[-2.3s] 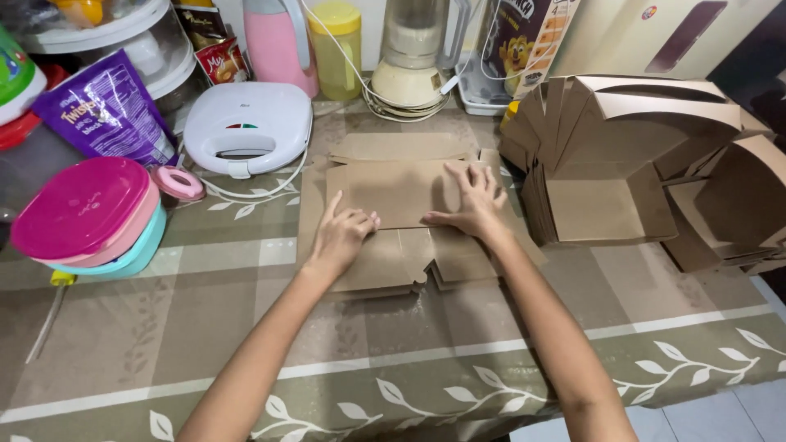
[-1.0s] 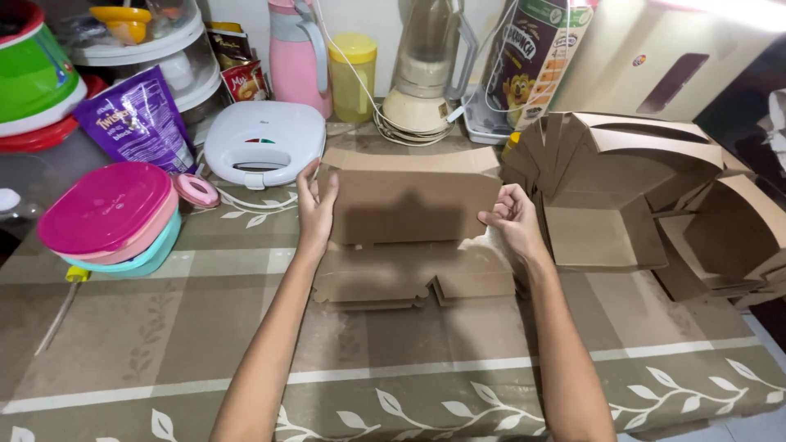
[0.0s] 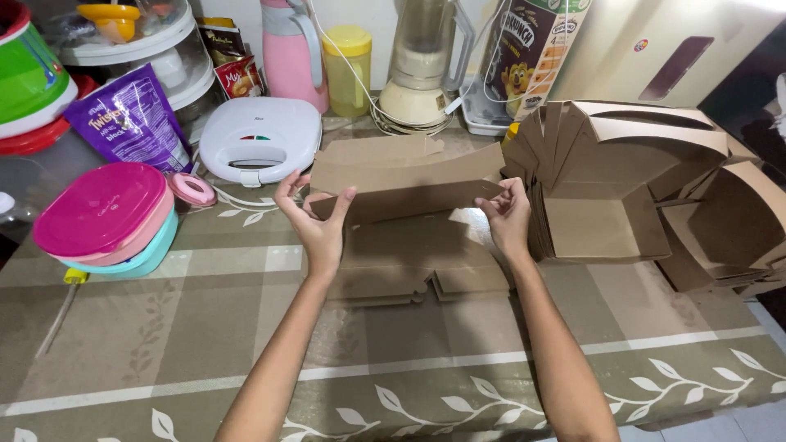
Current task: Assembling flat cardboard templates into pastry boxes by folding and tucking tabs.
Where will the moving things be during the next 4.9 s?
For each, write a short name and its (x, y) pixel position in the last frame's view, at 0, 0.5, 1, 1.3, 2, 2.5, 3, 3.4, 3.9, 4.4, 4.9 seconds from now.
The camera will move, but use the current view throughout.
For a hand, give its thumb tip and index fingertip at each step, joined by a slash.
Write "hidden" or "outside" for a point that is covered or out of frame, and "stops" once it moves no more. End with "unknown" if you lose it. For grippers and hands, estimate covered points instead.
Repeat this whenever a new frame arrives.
brown cardboard pastry box template: (408, 188) (415, 192) (426, 191) (420, 194) (418, 192) (415, 192) (419, 184) (426, 200) (412, 184) (403, 187) (403, 196)
left hand: (353, 190)/(295, 173) (367, 192)/(345, 175) (372, 194)/(367, 197) (370, 195)/(366, 196) (375, 199)/(366, 190) (365, 194)/(356, 185) (348, 190)/(304, 169) (385, 211)/(365, 178) (356, 190)/(364, 184) (356, 193)/(363, 185) (333, 199)/(342, 190)
right hand: (478, 200)/(496, 191) (482, 199)/(500, 191) (526, 181)/(514, 167) (494, 177)/(504, 163) (489, 183)/(490, 189) (487, 185)/(485, 193) (502, 179)/(501, 189) (499, 181)/(499, 194) (488, 185)/(496, 170) (459, 194)/(461, 179) (461, 197)/(461, 189)

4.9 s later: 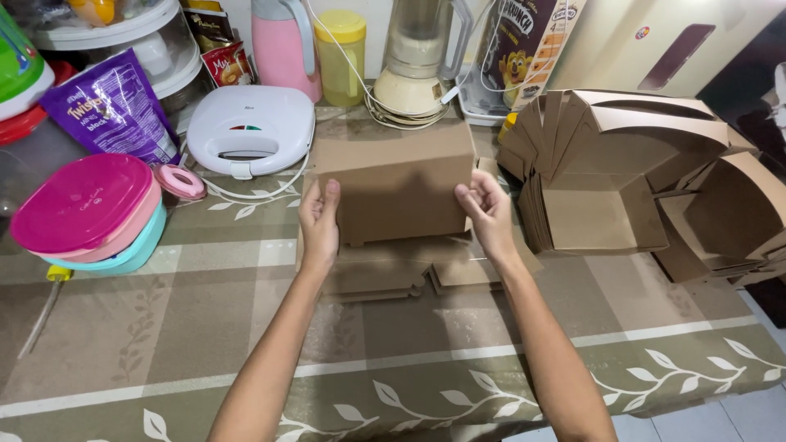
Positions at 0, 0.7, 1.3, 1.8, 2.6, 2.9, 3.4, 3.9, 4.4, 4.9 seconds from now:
brown cardboard pastry box template: (399, 187) (410, 167) (446, 131) (437, 130) (414, 129) (400, 137) (414, 140) (418, 140) (430, 152) (412, 168)
left hand: (327, 190)/(335, 181) (363, 189)/(359, 171) (342, 185)/(315, 163) (371, 199)/(344, 166) (358, 192)/(352, 205) (353, 191)/(340, 209) (366, 195)/(351, 211) (361, 189)/(344, 179) (380, 204)/(348, 166) (363, 191)/(369, 184)
right hand: (458, 188)/(458, 180) (472, 192)/(475, 188) (494, 174)/(497, 181) (485, 176)/(486, 184) (486, 173)/(509, 154) (481, 178)/(491, 169) (474, 184)/(481, 193) (474, 182)/(486, 197) (490, 176)/(501, 193) (493, 173)/(531, 152)

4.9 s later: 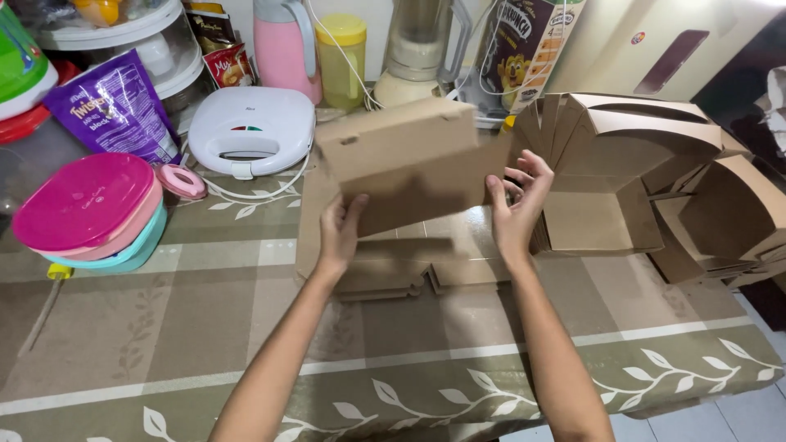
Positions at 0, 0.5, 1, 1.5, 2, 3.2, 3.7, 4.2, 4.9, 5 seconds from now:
brown cardboard pastry box template: (411, 169) (397, 178) (412, 177) (407, 170) (414, 188) (403, 171) (441, 138) (427, 145) (402, 149) (405, 148)
left hand: (362, 192)/(369, 185) (361, 190)/(369, 184) (357, 190)/(362, 183) (369, 192)/(365, 177) (363, 198)/(361, 190) (352, 183)/(352, 173) (371, 196)/(344, 156) (360, 193)/(367, 197) (348, 193)/(359, 193) (349, 191)/(360, 194)
right hand: (491, 175)/(529, 154) (450, 197)/(462, 172) (451, 187)/(449, 187) (459, 198)/(462, 196) (465, 194)/(472, 201) (457, 201)/(458, 200) (491, 179)/(490, 182) (478, 180)/(485, 167) (470, 187)/(471, 180) (470, 187)/(471, 186)

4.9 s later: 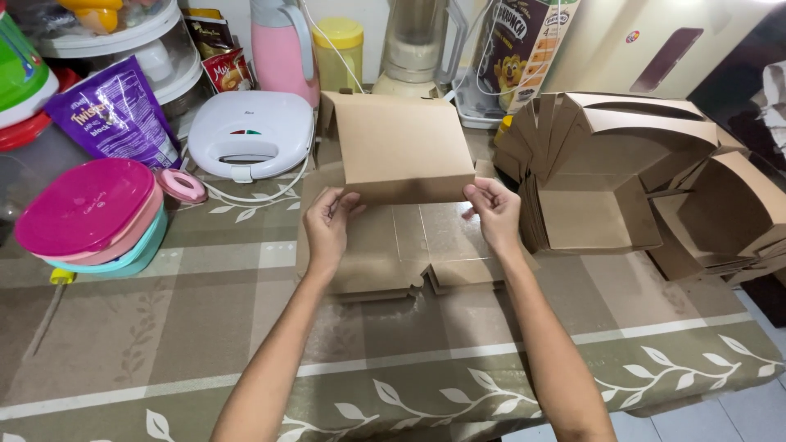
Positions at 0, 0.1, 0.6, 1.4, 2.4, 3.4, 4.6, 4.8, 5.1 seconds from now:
brown cardboard pastry box template: (400, 150) (403, 149) (480, 118) (386, 168) (404, 195) (410, 205) (391, 205) (394, 203) (385, 170)
left hand: (347, 195)/(358, 194) (348, 193)/(359, 195) (356, 188)/(324, 151) (333, 177)/(319, 146) (353, 150)/(338, 160) (363, 161)/(363, 186) (385, 258)/(392, 224) (396, 256)/(394, 238) (418, 206)/(418, 204)
right hand: (468, 187)/(470, 180) (469, 187)/(470, 186) (454, 203)/(459, 200) (383, 252)/(373, 246) (452, 153)/(447, 162) (408, 223)/(401, 155) (434, 206)/(426, 183) (451, 211)/(449, 198) (470, 190)/(466, 182)

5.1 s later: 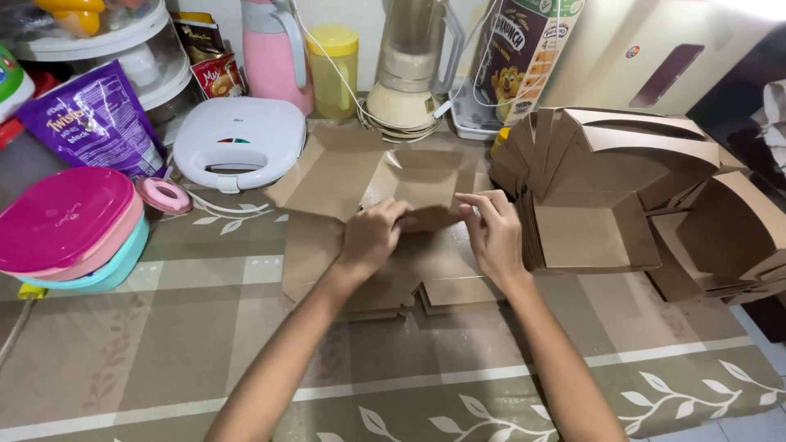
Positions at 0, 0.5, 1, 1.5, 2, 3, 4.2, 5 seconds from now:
brown cardboard pastry box template: (375, 184) (374, 190) (380, 190) (375, 189) (376, 192) (379, 187) (406, 181) (404, 183)
left hand: (408, 221)/(409, 219) (430, 205)/(429, 205) (439, 198)/(441, 195) (436, 196)/(437, 194) (438, 201)/(440, 195) (447, 200)/(448, 197) (433, 190)/(425, 183) (438, 196)/(426, 189)
right hand: (462, 207)/(458, 199) (453, 213)/(469, 193) (467, 208)/(465, 193) (463, 209)/(449, 202) (463, 214)/(447, 207) (470, 201)/(480, 176) (444, 217)/(453, 218) (446, 217)/(460, 211)

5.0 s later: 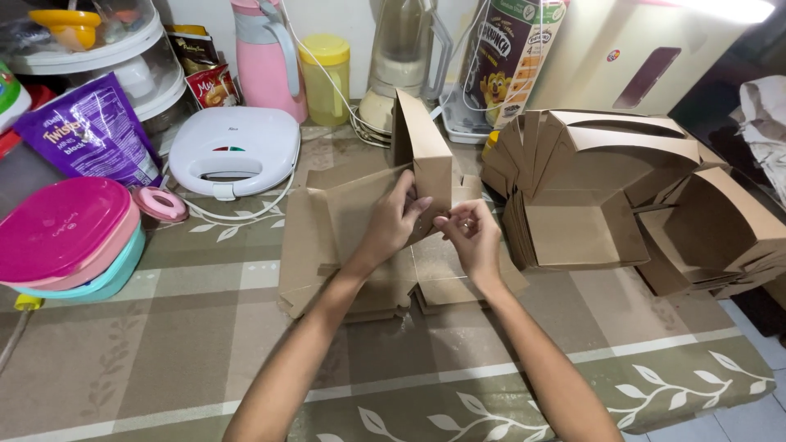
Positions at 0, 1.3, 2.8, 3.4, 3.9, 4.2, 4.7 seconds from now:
brown cardboard pastry box template: (395, 187) (403, 191) (440, 170) (444, 185) (418, 181) (411, 179) (404, 176)
left hand: (429, 198)/(417, 192) (430, 246)/(439, 207) (406, 192)/(404, 199) (422, 241)/(425, 238) (421, 226)/(423, 222) (420, 223)/(421, 216) (422, 218)/(425, 211)
right hand: (437, 219)/(451, 212) (507, 192)/(504, 187) (419, 242)/(412, 242) (448, 231)/(456, 226) (443, 258)/(457, 218) (449, 225)/(453, 206) (459, 223)/(442, 215)

